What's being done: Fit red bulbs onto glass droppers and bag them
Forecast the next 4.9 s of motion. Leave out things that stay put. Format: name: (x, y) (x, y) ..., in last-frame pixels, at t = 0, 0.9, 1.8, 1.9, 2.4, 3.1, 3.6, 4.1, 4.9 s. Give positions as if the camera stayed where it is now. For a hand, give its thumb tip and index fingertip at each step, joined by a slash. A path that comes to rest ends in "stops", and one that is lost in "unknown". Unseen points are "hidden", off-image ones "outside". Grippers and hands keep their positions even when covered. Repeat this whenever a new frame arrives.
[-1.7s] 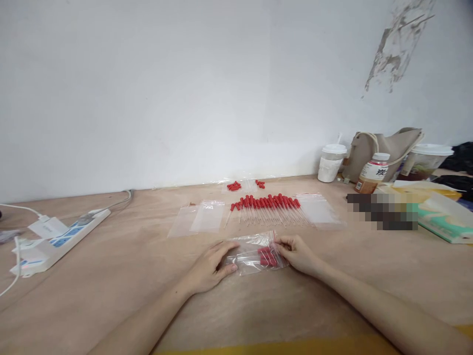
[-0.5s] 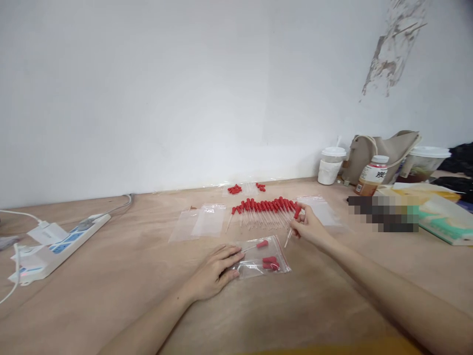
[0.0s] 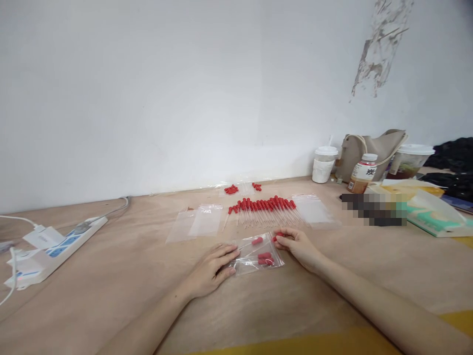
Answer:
glass dropper with red bulb: (262, 245) (248, 246) (248, 246) (248, 246) (248, 246) hidden hidden hidden hidden
glass dropper with red bulb: hidden (284, 208) (279, 202) (280, 201) (292, 223) (260, 246) (253, 253) (251, 249) hidden
right hand: (274, 238)/(276, 234) (281, 209)/(280, 207) (274, 194)/(275, 199) (277, 193)/(277, 198) (294, 217)/(302, 210) (274, 239)/(275, 237) (272, 243)/(269, 246) (266, 238)/(273, 243) (256, 231)/(259, 232)

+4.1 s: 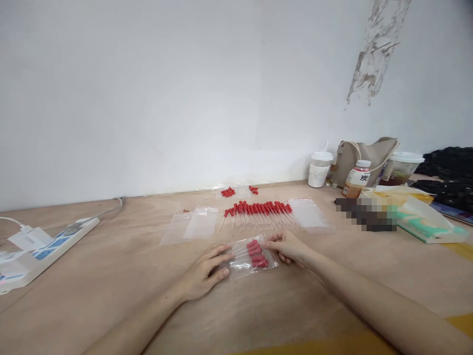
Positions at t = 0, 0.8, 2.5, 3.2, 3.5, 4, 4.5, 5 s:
clear zip bag: (251, 255) (242, 261) (169, 230) stops
clear zip bag: (201, 223) (201, 223) (201, 223) (226, 258) (237, 262) (250, 263) (250, 262) (252, 259)
glass dropper with red bulb: hidden hidden hidden hidden hidden (248, 210) (282, 220) (263, 247)
left hand: (228, 270)/(237, 255) (246, 264)/(249, 256) (197, 207)/(196, 205) (229, 282)/(234, 253) (226, 301)/(239, 269) (232, 283)/(243, 267) (231, 282)/(241, 261) (234, 282)/(242, 256)
right hand: (262, 242)/(269, 247) (252, 235)/(255, 235) (276, 248)/(272, 235) (277, 249)/(272, 238) (266, 239)/(268, 241) (241, 202)/(244, 204) (286, 204)/(290, 209) (277, 231)/(281, 235)

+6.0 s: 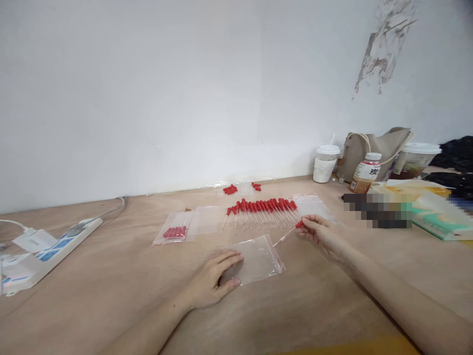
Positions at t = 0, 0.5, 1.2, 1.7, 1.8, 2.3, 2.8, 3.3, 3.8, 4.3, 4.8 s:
glass dropper with red bulb: (288, 234) (264, 250) (250, 262) stops
glass dropper with red bulb: hidden hidden hidden hidden hidden hidden (281, 212) (280, 212) (292, 225) (276, 242) (262, 249)
left hand: (238, 282)/(246, 257) (239, 281)/(246, 252) (239, 273)/(248, 256) (230, 281)/(233, 262) (231, 280)/(228, 269) (230, 275)/(240, 259) stops
right hand: (302, 220)/(305, 219) (279, 249)/(281, 246) (269, 258)/(260, 254) (267, 257)/(274, 257) (268, 252)/(275, 255) (283, 231)/(288, 215) (278, 210)/(277, 210) (274, 209)/(274, 207) (286, 222)/(290, 209) (284, 227)/(287, 233) (272, 249)/(278, 245)

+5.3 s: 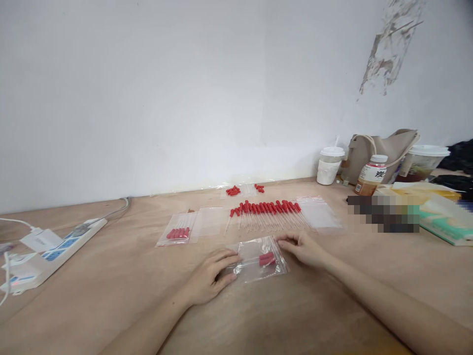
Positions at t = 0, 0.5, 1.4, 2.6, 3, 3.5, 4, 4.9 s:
glass dropper with red bulb: hidden (254, 211) (294, 232) (254, 260) (253, 260) (253, 260) (253, 260) hidden
glass dropper with red bulb: hidden hidden hidden hidden (282, 214) (279, 211) (296, 233) (258, 252)
right hand: (279, 243)/(275, 248) (249, 209)/(251, 205) (291, 225)/(303, 218) (275, 249)/(272, 249) (277, 215)/(278, 219) (273, 210)/(276, 211) (292, 226)/(306, 211) (274, 247)/(275, 246)

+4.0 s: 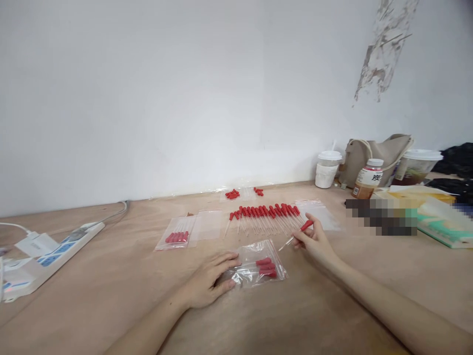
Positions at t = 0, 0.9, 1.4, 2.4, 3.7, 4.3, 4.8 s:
glass dropper with red bulb: (296, 236) (258, 255) (252, 258) (250, 256) hidden hidden hidden
glass dropper with red bulb: hidden hidden hidden (274, 215) (253, 254) (251, 256) hidden
left hand: (234, 283)/(243, 264) (235, 283)/(243, 256) (235, 283)/(243, 257) (235, 283)/(244, 263) (234, 281)/(244, 259) (234, 283)/(245, 261) (216, 252)/(219, 243)
right hand: (292, 229)/(305, 214) (274, 250)/(275, 249) (271, 251)/(269, 252) (269, 216)/(269, 208) (270, 251)/(269, 247) (270, 248)/(272, 246) (279, 244)/(277, 247)

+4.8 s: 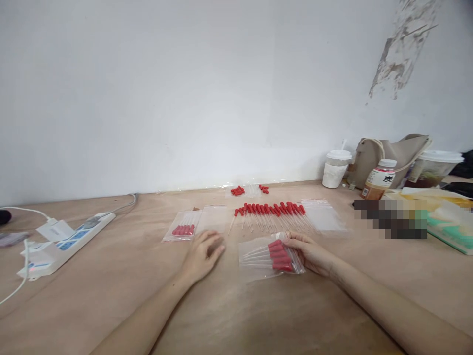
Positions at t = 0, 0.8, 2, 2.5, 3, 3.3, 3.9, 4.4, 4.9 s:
clear zip bag: (270, 256) (271, 257) (181, 229) (183, 225) stops
clear zip bag: (214, 219) (207, 218) (227, 229) (232, 250) (268, 266) (267, 268) (273, 263) stops
glass dropper with red bulb: hidden hidden hidden hidden (288, 212) (285, 211) (307, 231) (298, 239) (307, 235)
left hand: (221, 246)/(223, 237) (202, 229)/(207, 231) (186, 223)/(181, 220) (246, 271)/(241, 247) (249, 275)/(259, 265) (243, 280)/(254, 265) (249, 279)/(259, 261) (248, 280)/(255, 256) (248, 279)/(255, 255)
right hand: (283, 240)/(281, 243) (284, 242)/(283, 244) (240, 234)/(243, 227) (261, 265)/(266, 259) (284, 210)/(284, 212) (282, 210)/(282, 209) (303, 226)/(313, 213) (300, 230)/(306, 224) (312, 225)/(318, 222)

